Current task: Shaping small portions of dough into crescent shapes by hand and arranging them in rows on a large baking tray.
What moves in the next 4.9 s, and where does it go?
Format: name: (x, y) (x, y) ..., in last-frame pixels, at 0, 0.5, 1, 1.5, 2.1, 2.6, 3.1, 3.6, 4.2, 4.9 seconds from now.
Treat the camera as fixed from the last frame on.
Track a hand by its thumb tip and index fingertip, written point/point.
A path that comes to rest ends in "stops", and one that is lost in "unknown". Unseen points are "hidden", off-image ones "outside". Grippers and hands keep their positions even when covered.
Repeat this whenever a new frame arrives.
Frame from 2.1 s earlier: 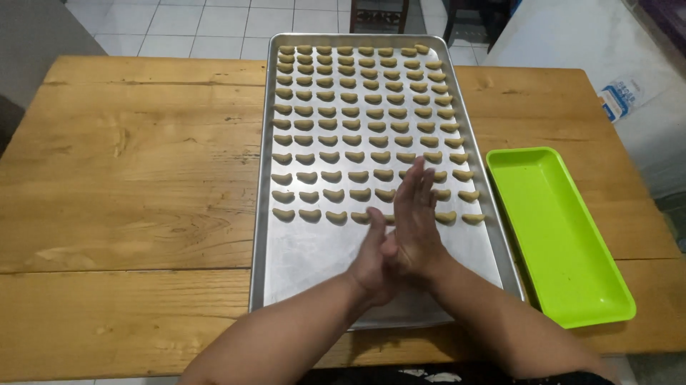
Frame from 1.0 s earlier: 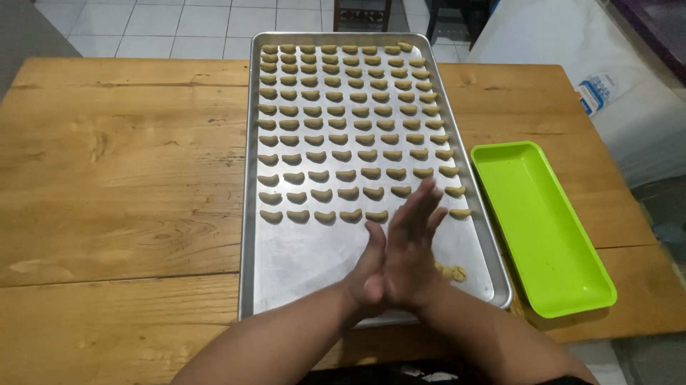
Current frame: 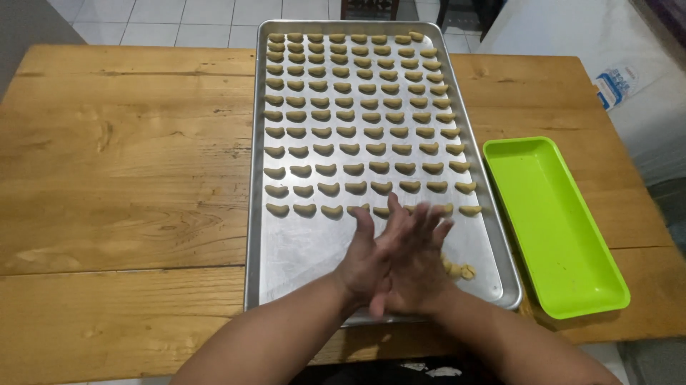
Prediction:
left hand: (350, 211)/(412, 192) (364, 218)/(430, 204) (380, 224)/(436, 212) (367, 222)/(421, 209) (341, 202)/(429, 199) (348, 206)/(427, 199) (371, 242)/(432, 202) (367, 216)/(419, 208) (358, 211)/(425, 197) (365, 218)/(420, 212)
right hand: (377, 320)/(407, 226) (391, 289)/(435, 201) (378, 259)/(424, 207) (367, 355)/(396, 248) (402, 265)/(421, 182) (376, 299)/(398, 206) (387, 287)/(433, 198) (381, 310)/(420, 214) (381, 308)/(416, 215) (368, 350)/(392, 245)

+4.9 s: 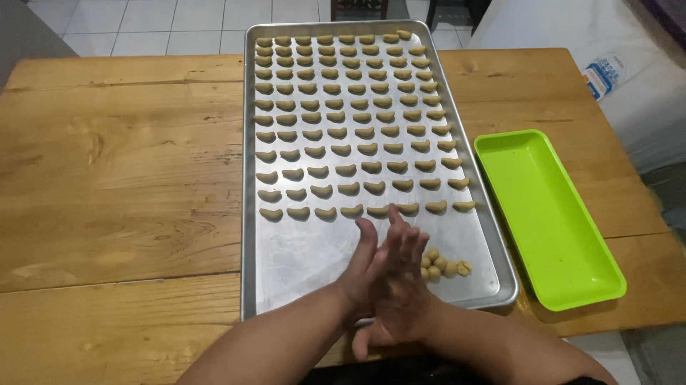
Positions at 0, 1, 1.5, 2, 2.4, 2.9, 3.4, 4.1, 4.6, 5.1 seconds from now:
left hand: (360, 220)/(414, 212) (356, 219)/(416, 203) (362, 218)/(424, 199) (363, 216)/(419, 198) (360, 250)/(418, 207) (345, 209)/(415, 204) (338, 210)/(399, 196) (350, 277)/(390, 209) (337, 230)/(409, 191) (345, 216)/(407, 199)
right hand: (367, 354)/(386, 248) (386, 303)/(403, 211) (394, 269)/(432, 190) (369, 269)/(410, 209) (385, 280)/(426, 189) (360, 308)/(386, 203) (364, 313)/(381, 233) (369, 316)/(397, 227) (352, 347)/(379, 240) (377, 314)/(404, 220)

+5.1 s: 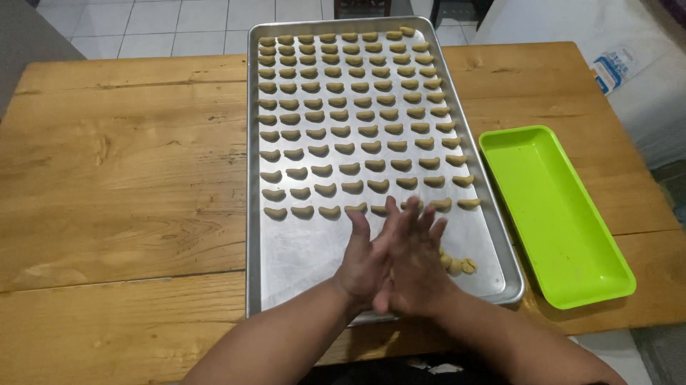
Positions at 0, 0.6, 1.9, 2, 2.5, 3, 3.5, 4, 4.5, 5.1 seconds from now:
dough piece shaped into a crescent: hidden hidden (385, 257) (390, 259) (395, 239) (399, 225) (383, 225) (387, 227) (377, 239) (378, 243)
left hand: (348, 212)/(411, 194) (353, 221)/(412, 187) (336, 205)/(395, 194) (347, 207)/(392, 191) (397, 222)/(383, 188) (339, 180)/(341, 174) (351, 189)/(357, 177) (355, 192)/(364, 180) (352, 189)/(359, 178) (369, 194)/(378, 185)
right hand: (380, 309)/(407, 215) (376, 280)/(412, 199) (385, 272)/(391, 243) (390, 268)/(390, 247) (393, 258)/(392, 261) (404, 224)/(401, 212) (388, 230)/(385, 220) (391, 231)/(389, 220) (375, 242)/(375, 231) (416, 274)/(417, 259)

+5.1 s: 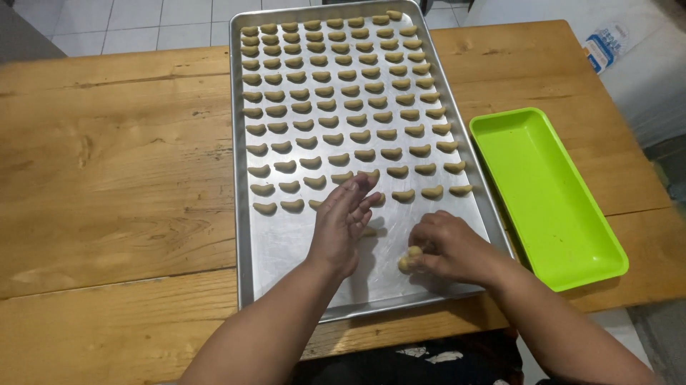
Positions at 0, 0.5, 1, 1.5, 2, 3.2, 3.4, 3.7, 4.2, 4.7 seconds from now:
small dough ball: (405, 263) (385, 251) (386, 251) (387, 250) hidden hidden hidden hidden hidden hidden
left hand: (357, 184)/(368, 175) (342, 191)/(414, 196) (340, 288)/(382, 181) (352, 194)/(411, 205) (398, 208)/(418, 215) (379, 244)/(420, 185) (352, 203)/(416, 186) (348, 202)/(405, 188) (366, 214)/(441, 175) (369, 240)/(438, 182)
right hand: (410, 263)/(410, 247) (387, 231)/(382, 188) (352, 303)/(371, 205) (390, 267)/(388, 247) (403, 258)/(397, 254) (390, 238)/(423, 164) (388, 273)/(415, 197) (382, 348)/(388, 238) (389, 245)/(418, 182) (379, 299)/(423, 192)

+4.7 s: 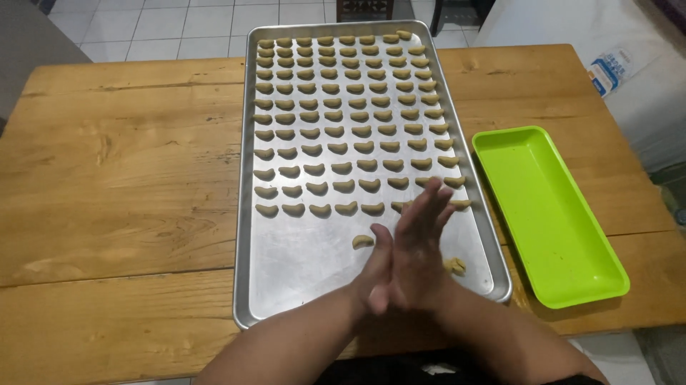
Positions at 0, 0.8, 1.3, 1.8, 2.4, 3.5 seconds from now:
small dough ball: hidden hidden (398, 255) (399, 263) (401, 272) hidden
left hand: (363, 243)/(433, 192) (364, 233)/(430, 193) (351, 204)/(427, 196) (365, 263)/(406, 199) (355, 217)/(426, 202) (357, 226)/(401, 199)
right hand: (370, 303)/(418, 200) (379, 299)/(420, 199) (401, 248)/(409, 170) (381, 320)/(395, 219) (386, 298)/(406, 207) (370, 342)/(385, 235)

